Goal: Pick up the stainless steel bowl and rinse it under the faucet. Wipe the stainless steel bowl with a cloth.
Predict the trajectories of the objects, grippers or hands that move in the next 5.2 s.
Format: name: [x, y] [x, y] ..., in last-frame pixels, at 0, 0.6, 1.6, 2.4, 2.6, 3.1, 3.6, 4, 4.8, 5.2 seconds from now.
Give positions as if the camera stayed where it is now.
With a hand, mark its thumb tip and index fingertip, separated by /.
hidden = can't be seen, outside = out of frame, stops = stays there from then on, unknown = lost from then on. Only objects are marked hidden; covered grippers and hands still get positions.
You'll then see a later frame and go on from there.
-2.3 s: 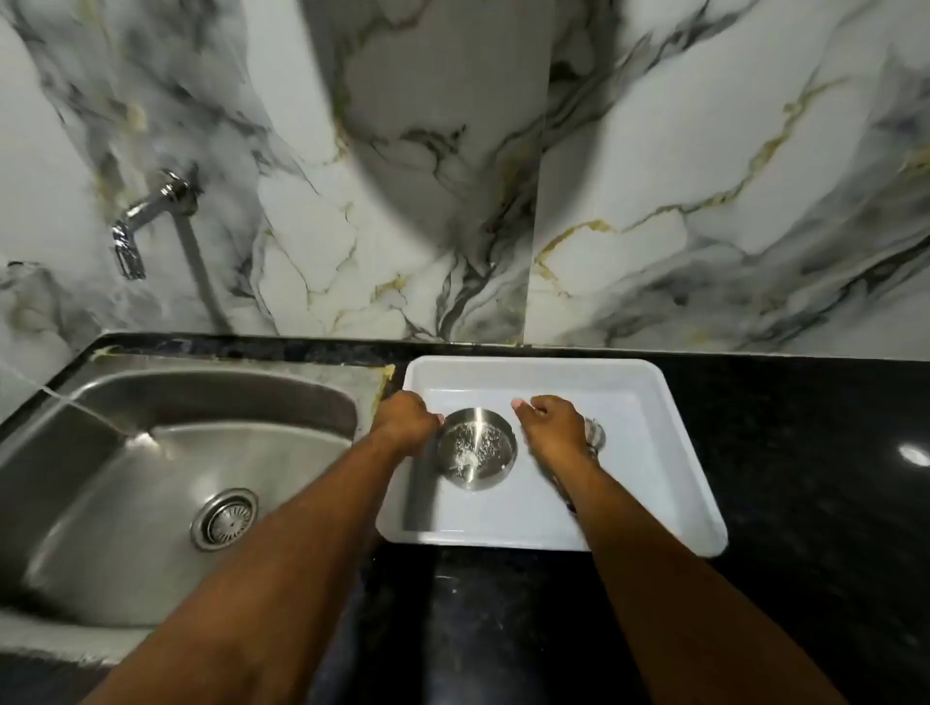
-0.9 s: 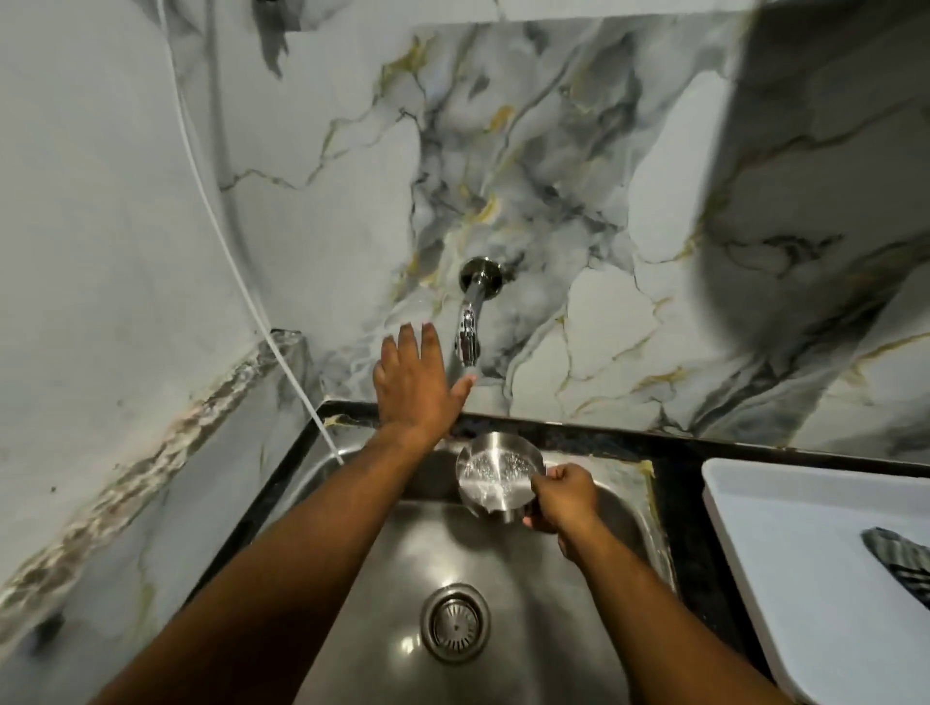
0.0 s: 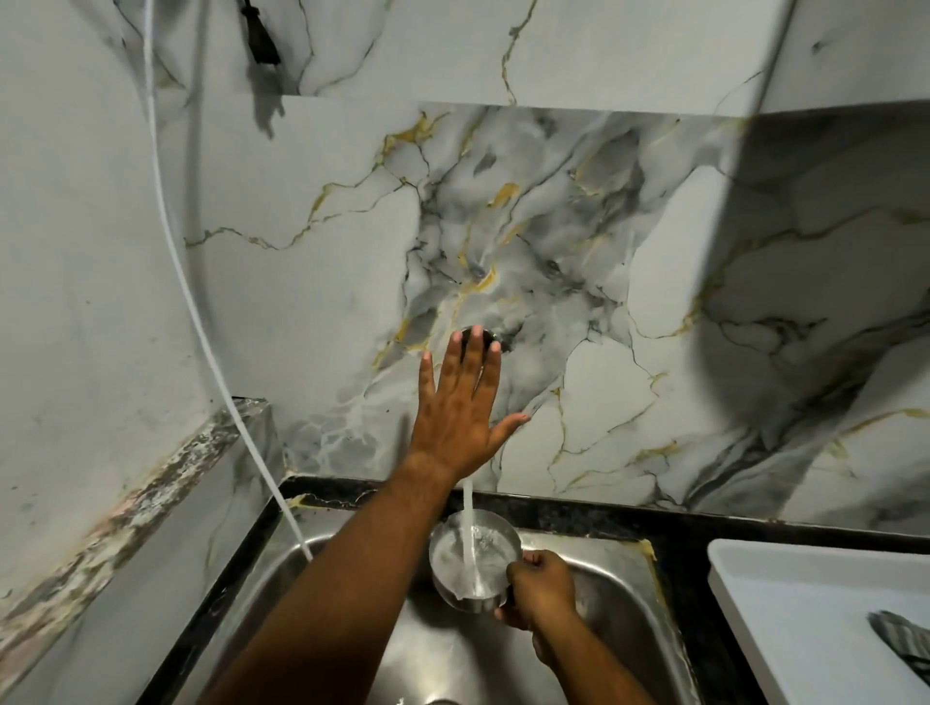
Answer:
stainless steel bowl: [474, 558] [479, 561] [514, 579] [505, 603] [530, 579] [529, 575] [576, 504] [588, 505] [653, 606] [817, 590]
left hand: [523, 409]/[485, 338] [508, 378]/[475, 325] [554, 401]/[492, 328] [551, 398]/[491, 328] [551, 398]/[491, 327] [550, 396]/[491, 329] [549, 396]/[491, 328] [549, 395]/[493, 329] [608, 555]/[610, 544] [748, 541]/[758, 552]
right hand: [516, 577]/[510, 564] [510, 582]/[505, 575] [547, 593]/[539, 590] [542, 616]/[533, 620] [567, 590]/[557, 597] [567, 587]/[561, 566] [609, 519]/[616, 479] [614, 506]/[635, 484] [683, 648]/[651, 601] [914, 627]/outside

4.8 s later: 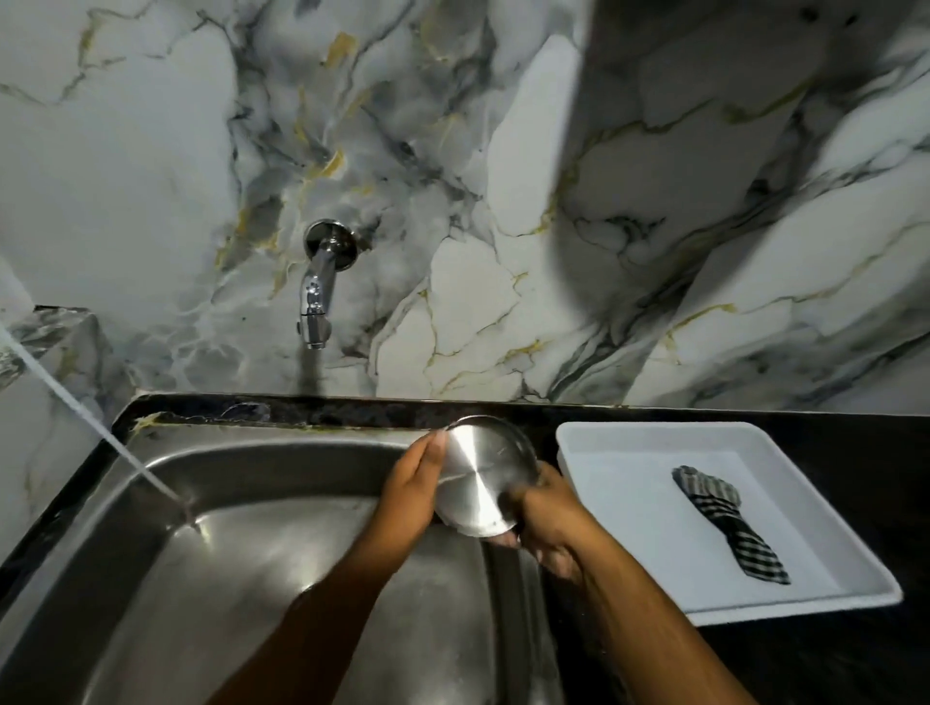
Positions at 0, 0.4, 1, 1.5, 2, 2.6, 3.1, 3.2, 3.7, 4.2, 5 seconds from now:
stainless steel bowl: [482, 475] [612, 450] [693, 458] [615, 445] [423, 453] [319, 553] [341, 523] [345, 509] [360, 496] [368, 476] [353, 535]
black and white checkered cloth: [729, 523] [729, 523] [710, 503] [705, 446] [424, 597] [331, 583] [367, 521] [352, 524] [363, 581] [356, 520] [366, 579]
left hand: [447, 437]/[457, 429] [572, 416]/[582, 425] [661, 428]/[665, 437] [586, 416]/[586, 416] [384, 400]/[397, 397] [342, 467]/[332, 508] [356, 442]/[363, 464] [360, 435]/[366, 444] [349, 433]/[357, 441] [334, 441]/[352, 425] [359, 464]/[373, 465]
right hand: [507, 505]/[485, 472] [689, 471]/[711, 434] [719, 502]/[710, 469] [710, 418]/[716, 355] [386, 552]/[351, 479] [375, 599]/[348, 571] [372, 549]/[358, 488] [370, 567]/[356, 498] [344, 545]/[314, 544] [346, 491]/[350, 463] [374, 589]/[385, 571]

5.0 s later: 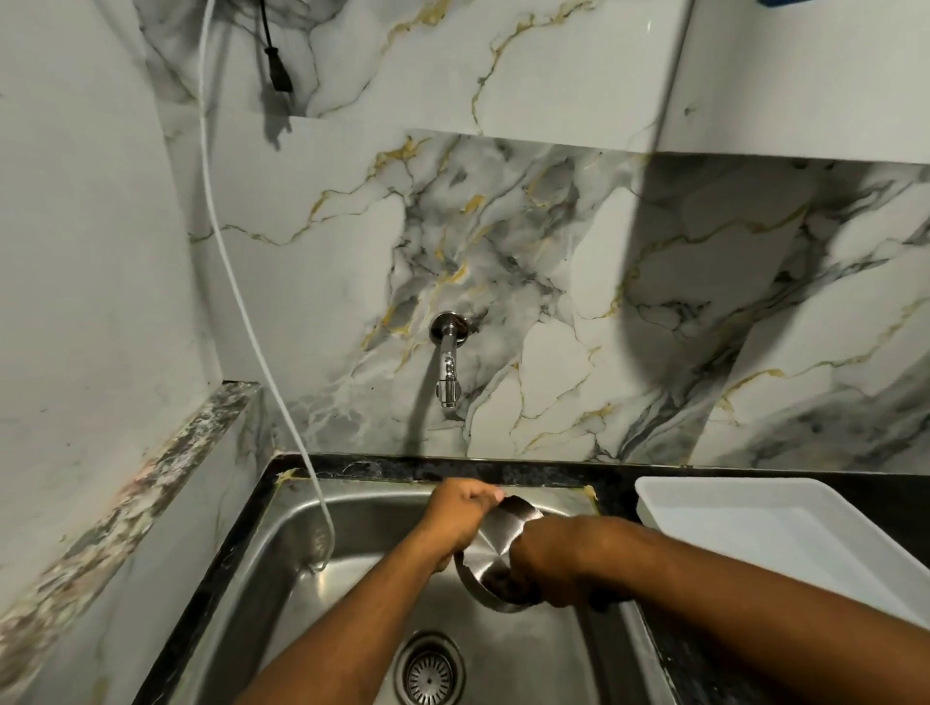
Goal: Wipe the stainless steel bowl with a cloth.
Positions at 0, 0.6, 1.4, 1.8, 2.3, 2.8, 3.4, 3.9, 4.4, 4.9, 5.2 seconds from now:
stainless steel bowl: [497, 552] [485, 546] [492, 564] [465, 499] [486, 455] [489, 443] [494, 450] [478, 443] [482, 442] [486, 456] [544, 478]
black and white checkered cloth: [520, 581] [516, 504] [564, 647] [570, 514] [504, 451] [502, 423] [561, 481] [502, 418] [512, 420] [524, 444] [647, 511]
left hand: [498, 494]/[507, 496] [498, 477]/[508, 484] [501, 498]/[506, 509] [435, 479]/[448, 473] [471, 455]/[482, 448] [487, 432]/[494, 434] [480, 440]/[496, 430] [467, 439]/[482, 438] [478, 433]/[493, 430] [462, 457]/[472, 450] [511, 475]/[524, 464]
right hand: [536, 582]/[535, 574] [521, 557]/[494, 511] [519, 613]/[505, 610] [572, 494]/[544, 463] [527, 529]/[492, 461] [515, 494]/[483, 434] [544, 449]/[522, 410] [499, 494]/[487, 419] [523, 492]/[509, 419] [543, 499]/[540, 432] [645, 480]/[645, 459]

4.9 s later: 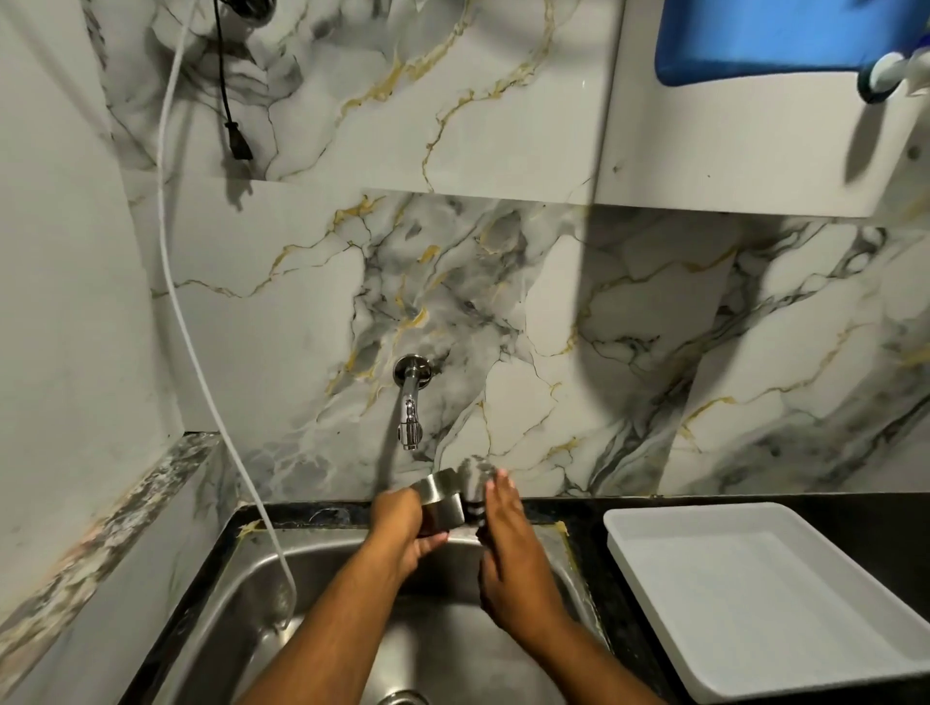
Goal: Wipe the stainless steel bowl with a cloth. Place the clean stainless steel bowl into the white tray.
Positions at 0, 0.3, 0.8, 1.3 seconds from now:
stainless steel bowl: [445, 499] [504, 518] [707, 512] [723, 557]
black and white checkered cloth: [478, 486] [598, 548] [834, 545] [774, 574]
left hand: [420, 502]/[431, 493] [471, 517]/[484, 505] [671, 501]/[684, 482] [690, 543]/[699, 522]
right hand: [499, 541]/[494, 473] [595, 516]/[594, 495] [835, 526]/[811, 487] [754, 603]/[748, 564]

